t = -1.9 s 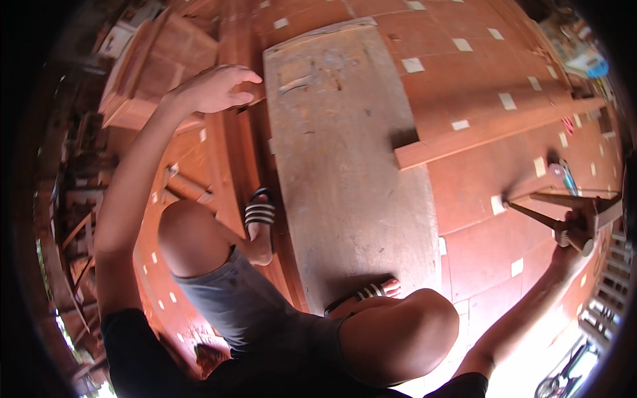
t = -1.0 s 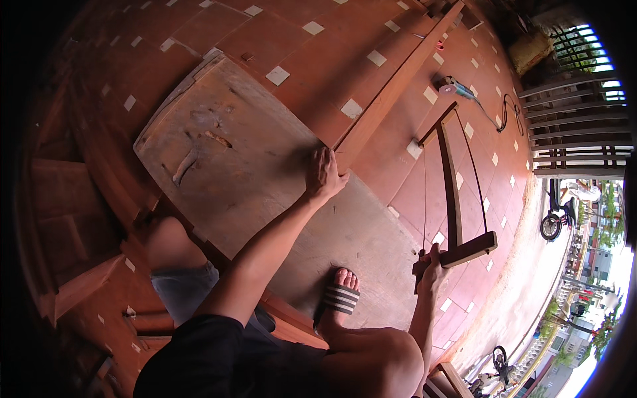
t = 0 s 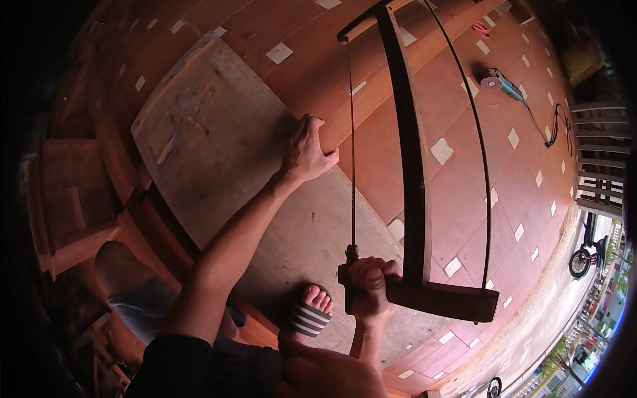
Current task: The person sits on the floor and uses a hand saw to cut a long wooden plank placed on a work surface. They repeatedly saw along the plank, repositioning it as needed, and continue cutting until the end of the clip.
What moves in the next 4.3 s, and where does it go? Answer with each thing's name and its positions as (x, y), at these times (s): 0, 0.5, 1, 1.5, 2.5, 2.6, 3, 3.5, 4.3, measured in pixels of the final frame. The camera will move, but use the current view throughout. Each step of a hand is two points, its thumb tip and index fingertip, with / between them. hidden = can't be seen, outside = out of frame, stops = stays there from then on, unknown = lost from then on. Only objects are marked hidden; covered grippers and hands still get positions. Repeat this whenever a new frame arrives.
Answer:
wooden frame saw: (413, 149) (399, 148) (398, 159) (397, 160) (402, 165) (396, 130) (394, 136) (391, 116) (390, 105)
long wooden plank: (418, 56) (402, 65) (404, 73) (403, 74) (400, 72) (404, 72) (406, 67) (407, 71) (412, 71)
right hand: (374, 270)/(374, 282) (366, 265)/(368, 278) (362, 268)/(363, 277) (363, 257)/(361, 268) (368, 266)/(366, 282) (366, 214)/(362, 233) (365, 220)/(361, 237) (366, 191)/(361, 209) (364, 186)/(359, 201)

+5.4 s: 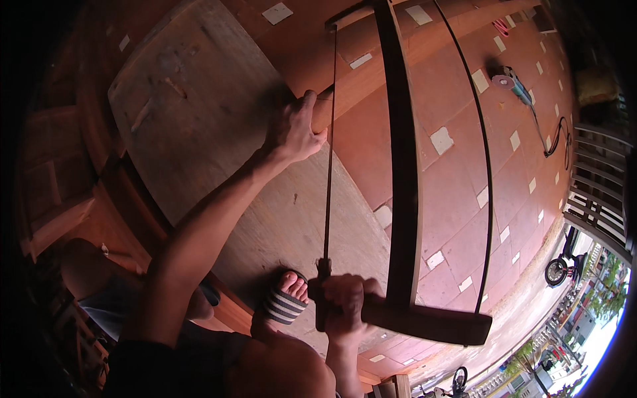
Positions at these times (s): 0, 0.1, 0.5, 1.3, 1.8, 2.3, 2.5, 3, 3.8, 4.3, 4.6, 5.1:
wooden frame saw: (403, 144) (403, 87) (407, 187) (411, 179) (402, 160) (405, 91) (402, 168) (402, 74) (403, 101) (400, 78) (400, 77) (403, 115)
long wooden plank: (423, 44) (429, 45) (423, 44) (424, 48) (418, 49) (429, 56) (415, 53) (426, 42) (420, 43) (424, 45) stops
right hand: (356, 283)/(349, 296) (358, 189)/(352, 209) (352, 343)/(346, 348) (354, 338)/(349, 340) (354, 277)/(348, 290) (365, 152)/(351, 172) (356, 281)/(349, 293) (366, 165)/(356, 182) (370, 201)/(360, 220) (370, 168)/(359, 189) (375, 172)/(365, 193) (371, 231)/(358, 248)

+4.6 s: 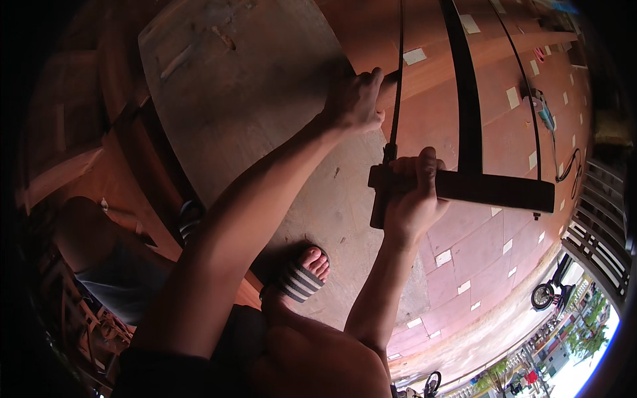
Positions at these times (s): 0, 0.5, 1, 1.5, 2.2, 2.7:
wooden frame saw: (466, 78) (462, 112) (504, 85) outside (201, 8) (181, 0)
long wooden plank: (482, 53) (481, 53) (470, 55) (507, 47) (507, 47) (520, 53)
left hand: (376, 111)/(371, 87) (372, 108)/(368, 84) (377, 113)/(393, 65) (335, 201)/(352, 176) (121, 213)/(128, 194) (230, 115)/(235, 72)
right hand: (429, 159)/(414, 177) (415, 214)/(399, 230) (423, 258)/(417, 267) (326, 105)/(326, 92) (253, 77)/(248, 60) (375, 123)/(379, 103)

